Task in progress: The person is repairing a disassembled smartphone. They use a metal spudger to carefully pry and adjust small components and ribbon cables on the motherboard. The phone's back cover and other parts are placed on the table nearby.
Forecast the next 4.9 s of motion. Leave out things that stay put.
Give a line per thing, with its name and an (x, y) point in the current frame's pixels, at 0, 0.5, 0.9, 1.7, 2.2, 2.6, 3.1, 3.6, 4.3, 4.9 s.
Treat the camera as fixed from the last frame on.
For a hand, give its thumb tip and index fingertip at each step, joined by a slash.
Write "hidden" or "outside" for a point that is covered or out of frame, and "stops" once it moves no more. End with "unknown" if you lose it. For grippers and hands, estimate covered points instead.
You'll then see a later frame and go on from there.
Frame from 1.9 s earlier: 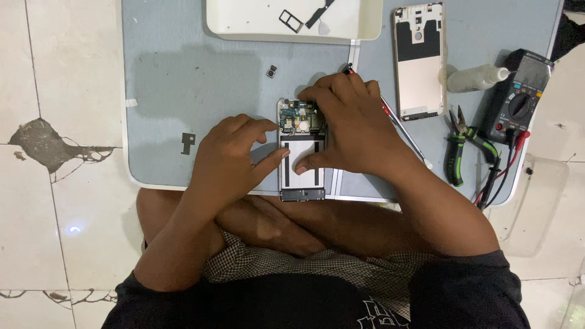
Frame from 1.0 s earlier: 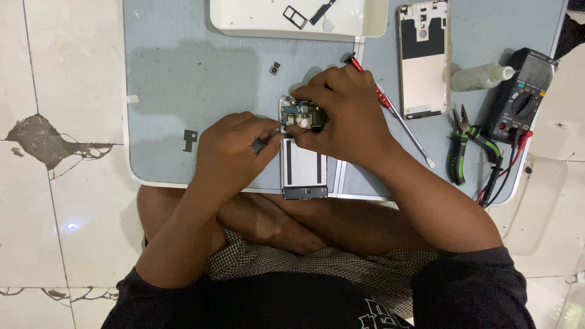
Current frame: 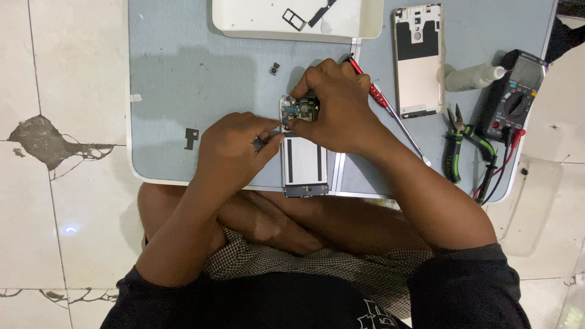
left hand: (281, 132)/(277, 126) (282, 132)/(278, 126) (282, 132)/(278, 127) (283, 133)/(279, 126) (282, 135)/(279, 125) (281, 135)/(278, 126) (281, 135)/(275, 131) (282, 133)/(275, 135) (272, 122)/(272, 119) (268, 119)/(276, 106)
right hand: (293, 127)/(296, 99) (294, 128)/(296, 98) (294, 129)/(296, 98) (293, 129)/(295, 100) (291, 129)/(296, 101) (292, 130)/(296, 102) (294, 130)/(296, 101) (294, 130)/(296, 101) (303, 121)/(293, 96) (308, 134)/(325, 91)

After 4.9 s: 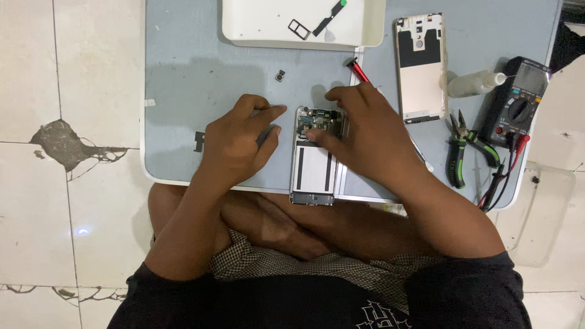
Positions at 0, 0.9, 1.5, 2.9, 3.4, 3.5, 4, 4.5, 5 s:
opened smartphone with exposed motherboard: (315, 155) (310, 149) (320, 127) stops
left hand: (275, 123)/(283, 111) (254, 123)/(261, 125) (273, 139)/(272, 135) (273, 165)/(288, 149) (274, 165)/(290, 152) (275, 164)/(289, 152) (272, 164)/(287, 149) (275, 165)/(289, 150) (278, 166)/(291, 152)
right hand: (313, 137)/(329, 96) (306, 181)/(298, 114) (318, 154)/(304, 137) (303, 151)/(299, 151) (301, 150)/(299, 147) (301, 149)/(299, 147) (302, 150)/(302, 150) stops

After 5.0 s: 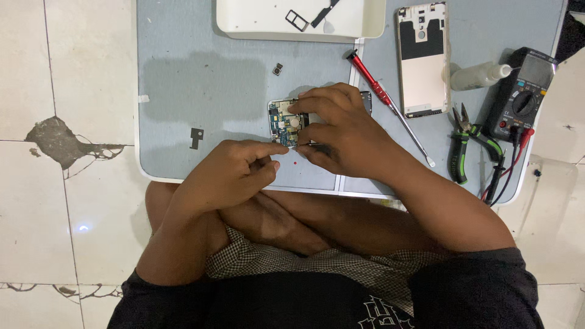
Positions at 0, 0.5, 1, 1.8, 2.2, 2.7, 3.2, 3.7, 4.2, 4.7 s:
left hand: (276, 164)/(289, 149) (275, 163)/(290, 149) (276, 162)/(290, 148) (280, 168)/(289, 153) (284, 185)/(291, 155) (293, 210)/(294, 149) stops

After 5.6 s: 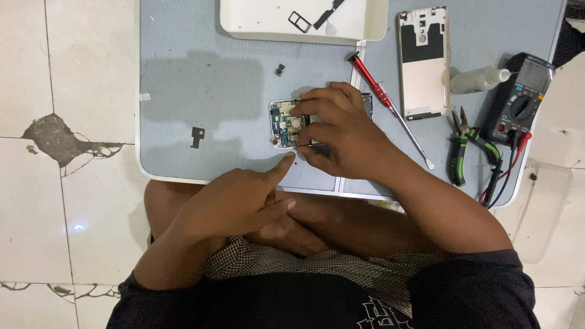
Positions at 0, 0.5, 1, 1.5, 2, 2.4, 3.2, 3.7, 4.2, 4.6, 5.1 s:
metal spudger: (408, 133) (408, 133) (408, 133) (408, 133) (408, 133) (408, 133) (408, 133) (408, 133) (408, 133) (410, 135) (406, 144)
left hand: (291, 205)/(291, 157) (289, 204)/(291, 157) (291, 204)/(291, 156) (292, 208)/(291, 156) (292, 209)/(289, 157) (292, 211)/(290, 159) (296, 216)/(294, 160) (296, 218)/(294, 160) (293, 217)/(290, 158) (296, 213)/(291, 151) (297, 213)/(292, 151)
right hand: (296, 148)/(303, 145) (296, 147)/(301, 147) (298, 148)/(302, 148) (298, 150)/(302, 146) (299, 150)/(302, 146) (298, 149)/(301, 147) (299, 151)/(301, 146) (297, 151)/(301, 146) (314, 141)/(316, 133) (394, 122)/(407, 113) (392, 129)/(401, 119)

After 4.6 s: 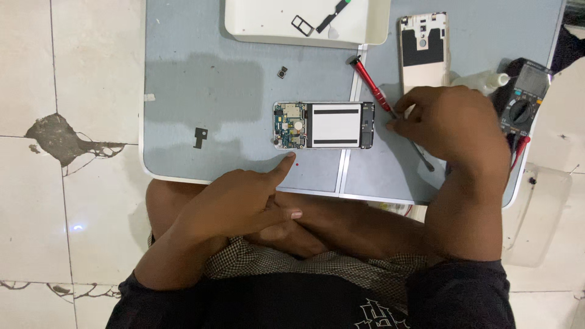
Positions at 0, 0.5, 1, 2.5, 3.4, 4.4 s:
metal spudger: (409, 139) (406, 148) (404, 132) (356, 114) (346, 124) (350, 121)
right hand: (394, 126)/(407, 117) (392, 132)/(401, 123) (396, 131)/(406, 122) (316, 130)/(317, 124) (309, 136)/(312, 137) (312, 136)/(316, 137)

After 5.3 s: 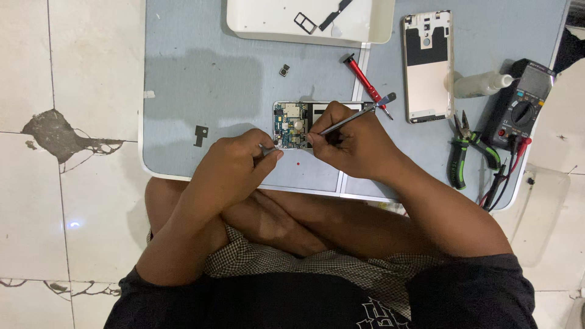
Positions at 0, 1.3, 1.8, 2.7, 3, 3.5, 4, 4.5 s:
left hand: (278, 151)/(270, 148) (276, 150)/(267, 148) (277, 149)/(268, 139) (282, 148)/(281, 108) (284, 181)/(289, 148) (286, 188)/(288, 147) (288, 189)/(289, 143) (290, 196)/(293, 144)

